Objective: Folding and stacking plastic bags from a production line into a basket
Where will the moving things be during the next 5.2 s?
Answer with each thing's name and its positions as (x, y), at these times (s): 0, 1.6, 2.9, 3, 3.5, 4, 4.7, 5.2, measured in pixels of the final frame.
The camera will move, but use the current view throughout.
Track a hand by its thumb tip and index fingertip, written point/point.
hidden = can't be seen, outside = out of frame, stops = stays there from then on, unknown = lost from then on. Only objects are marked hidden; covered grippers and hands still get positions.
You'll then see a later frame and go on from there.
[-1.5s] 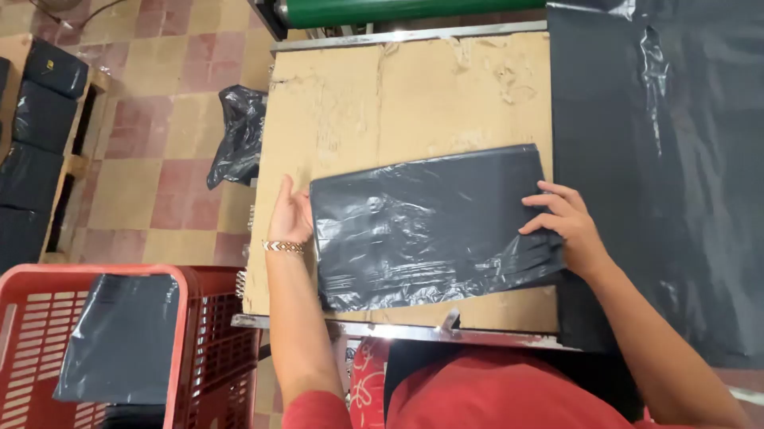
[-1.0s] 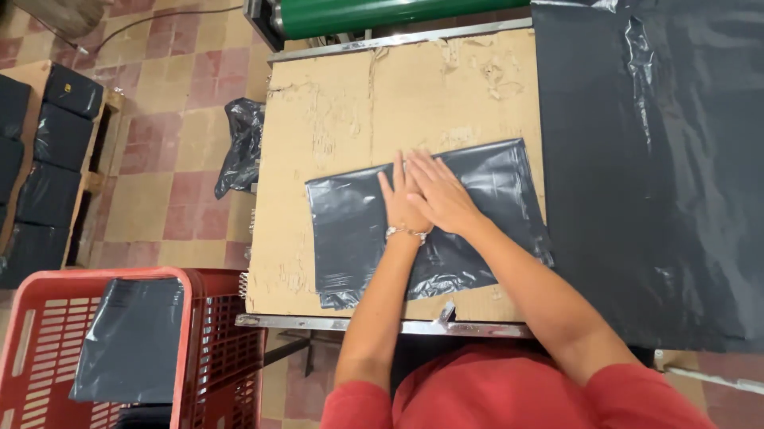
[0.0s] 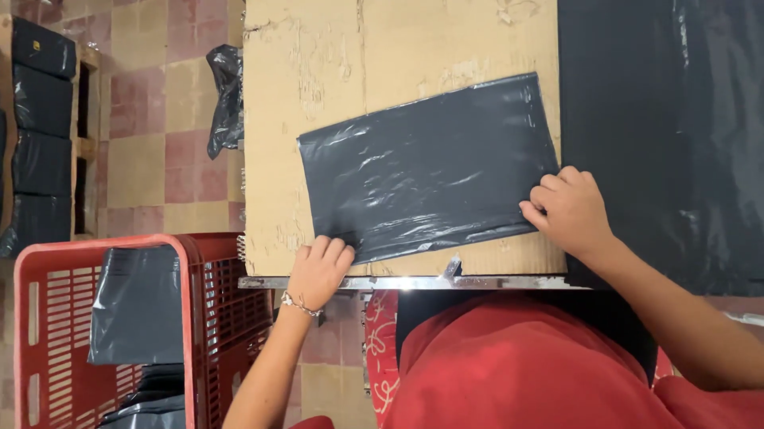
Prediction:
black plastic bag bundle: (427, 169) (369, 185) stops
black plastic bag bundle: (666, 143) outside outside hidden outside outside outside outside
left hand: (350, 257)/(348, 253) (530, 205)/(550, 176) (717, 328)/(653, 319) (653, 165)/(633, 168) (534, 165)/(524, 159) (727, 94)/(711, 36) (544, 14)/(581, 36) (521, 73)/(498, 65)
right hand: (524, 201)/(546, 212) outside unknown

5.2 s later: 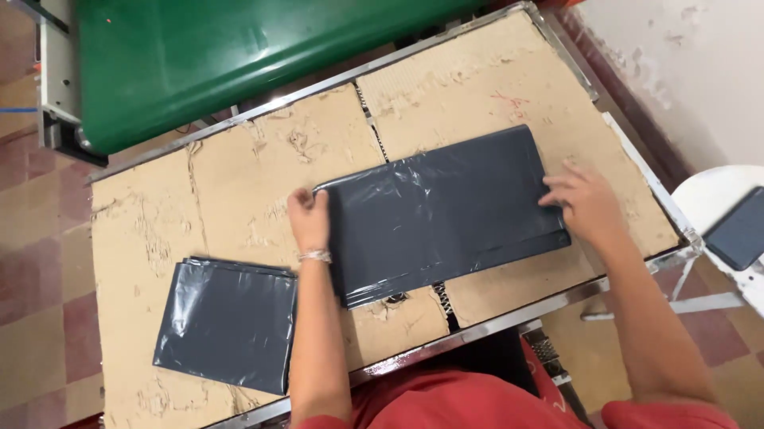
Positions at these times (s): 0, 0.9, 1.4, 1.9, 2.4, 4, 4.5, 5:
black plastic bag bundle: (229, 324) (229, 324) (229, 324) (229, 324) (229, 324) outside outside hidden
black plastic bag bundle: (442, 214) (450, 212) (509, 218) (527, 212) (329, 266) outside outside outside
left hand: (327, 189)/(311, 185) (422, 296)/(414, 298) (435, 189)/(435, 189) (464, 188)/(446, 179) (231, 315)/(212, 311) outside outside outside
right hand: (562, 197)/(538, 202) (438, 308)/(422, 267) (551, 258)/(529, 250) (559, 248)/(547, 247) (372, 264)/(377, 245) outside outside outside

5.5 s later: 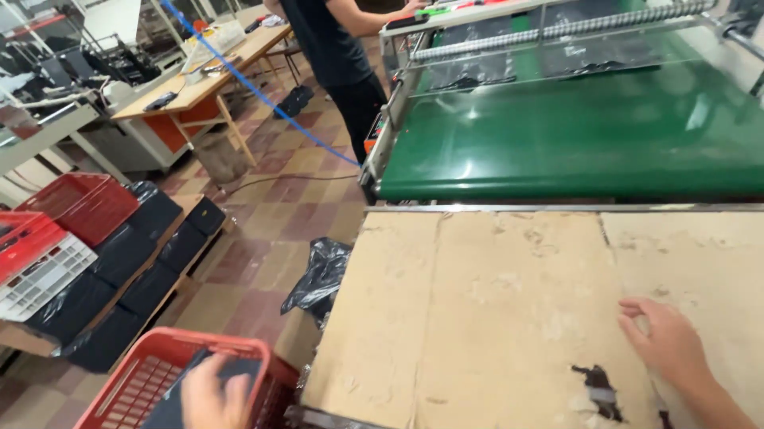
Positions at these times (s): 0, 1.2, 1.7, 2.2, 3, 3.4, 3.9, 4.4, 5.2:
left hand: (239, 379)/(234, 355) (527, 282)/(520, 286) (526, 281)/(518, 290) (527, 279)/(519, 289) (530, 281)/(522, 291) stops

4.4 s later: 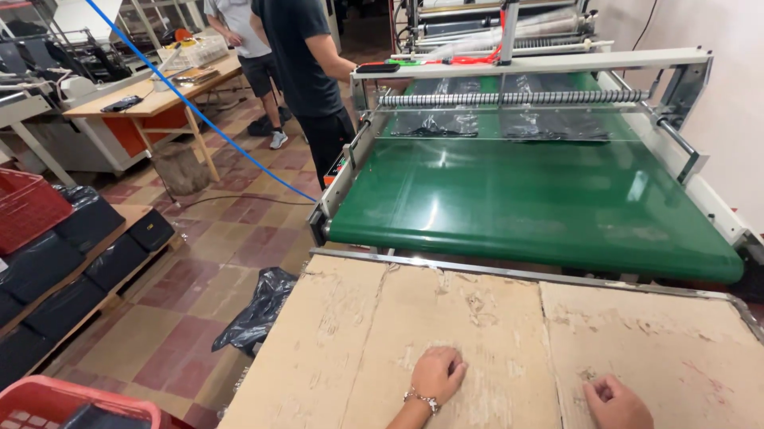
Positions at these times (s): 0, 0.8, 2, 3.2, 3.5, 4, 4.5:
black plastic bag bundle: (437, 117) (437, 117) (437, 117) (437, 117) (437, 117) (416, 195) (370, 334)
black plastic bag bundle: (553, 118) (553, 118) (553, 118) (553, 118) (553, 118) (558, 213) (572, 396)
left hand: (464, 365)/(456, 369) (461, 363)/(456, 367) (460, 366)/(455, 371) (425, 261)/(426, 269) (412, 247)/(419, 255) (388, 260)/(391, 268) outside
right hand: (586, 385)/(597, 399) (588, 387)/(597, 395) (588, 390)/(598, 399) (596, 301)/(584, 302) (596, 283)/(579, 288) (599, 318)/(603, 319) outside

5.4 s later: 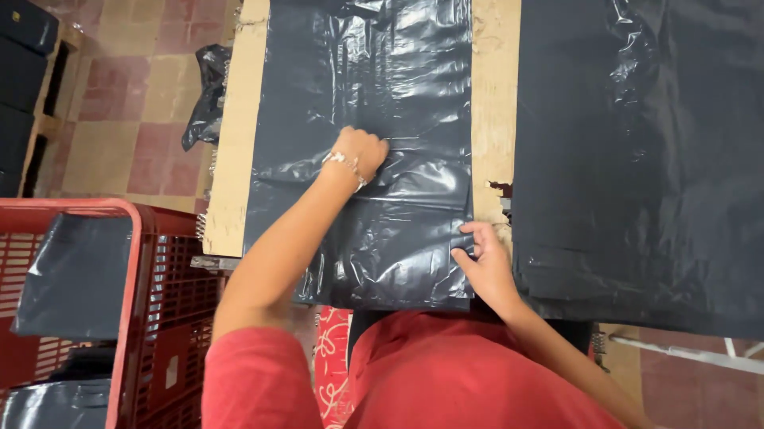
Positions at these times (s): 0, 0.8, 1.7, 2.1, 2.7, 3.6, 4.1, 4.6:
black plastic bag bundle: (361, 149) (358, 146) (313, 184) (152, 410) (311, 189) outside (321, 66) (325, 61)
left hand: (367, 168)/(379, 152) (338, 286)/(338, 297) (363, 308)/(351, 288) (285, 294)/(285, 272) (153, 241)/(183, 231) (294, 211)/(285, 211) (306, 232)/(300, 235) (298, 237)/(296, 240)
right hand: (461, 255)/(469, 233) (448, 224)/(450, 218) (459, 236)/(468, 243) (430, 236)/(434, 195) (625, 243)/(585, 224) (490, 97)/(494, 77) (508, 185)/(521, 155) (504, 184)/(516, 153)

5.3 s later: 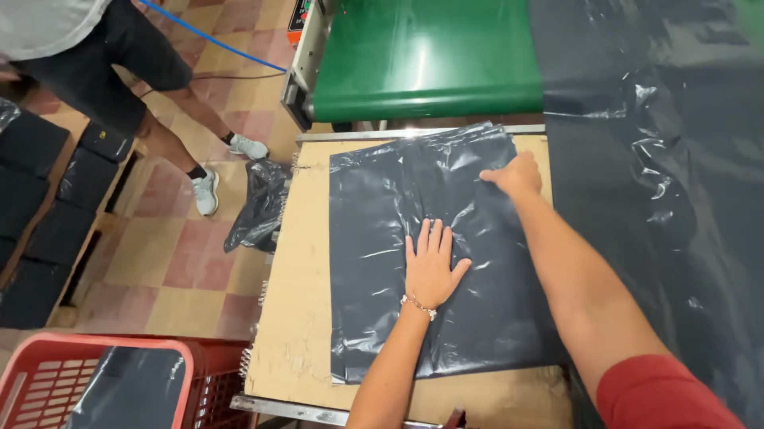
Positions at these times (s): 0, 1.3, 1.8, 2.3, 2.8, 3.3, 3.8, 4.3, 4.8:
black plastic bag bundle: (439, 253) (449, 295) (455, 300) (442, 287) (440, 287) (436, 333) (394, 305) (401, 317) (401, 317)
black plastic bag bundle: (663, 191) (663, 191) (663, 191) (663, 191) (663, 191) (663, 191) (663, 191) (680, 290) (682, 261)
left hand: (469, 260)/(449, 230) (341, 264)/(335, 256) (444, 244)/(441, 238) (353, 243)/(345, 230) (388, 339)/(359, 297) (424, 373)/(423, 374) (348, 306)/(331, 304) (685, 419)/(711, 399) (721, 423)/(713, 424)
right hand: (477, 177)/(516, 162) (556, 287)/(543, 300) (480, 238)/(480, 227) (440, 219)/(438, 209) (493, 245)/(509, 219) (457, 411)/(445, 400) (568, 356)/(547, 348) outside outside

